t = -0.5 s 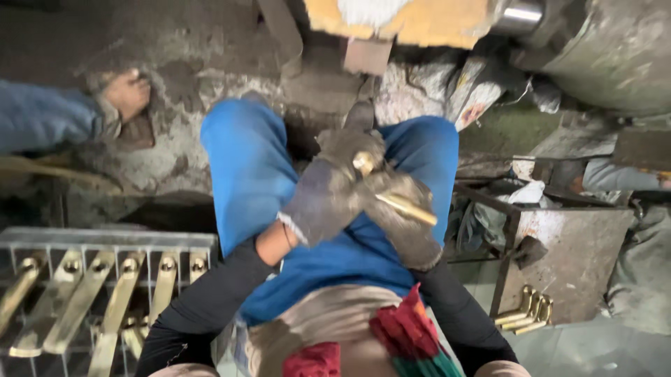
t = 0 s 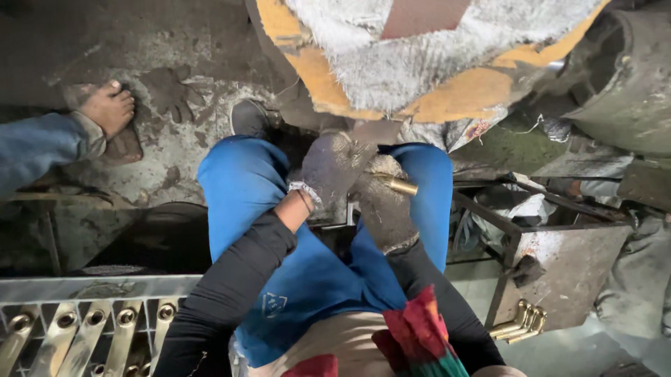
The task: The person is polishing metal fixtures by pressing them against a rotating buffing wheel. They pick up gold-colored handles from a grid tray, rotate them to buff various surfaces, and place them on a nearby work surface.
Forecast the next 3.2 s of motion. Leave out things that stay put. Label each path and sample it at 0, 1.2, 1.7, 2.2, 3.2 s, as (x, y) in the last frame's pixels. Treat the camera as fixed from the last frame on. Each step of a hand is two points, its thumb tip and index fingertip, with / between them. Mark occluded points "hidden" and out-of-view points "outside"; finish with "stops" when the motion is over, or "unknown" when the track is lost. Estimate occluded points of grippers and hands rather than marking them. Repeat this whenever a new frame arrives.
brass lever door handle: (390, 182) (378, 196) (376, 186) (390, 243) (394, 331)
left hand: (370, 152)/(352, 153) (362, 171)/(347, 166) (356, 156)/(343, 153) (358, 223)/(352, 217) (397, 303)/(404, 284)
right hand: (362, 194)/(353, 183) (351, 214)/(344, 198) (346, 205)/(343, 192) (371, 250)/(363, 238) (401, 319)/(407, 296)

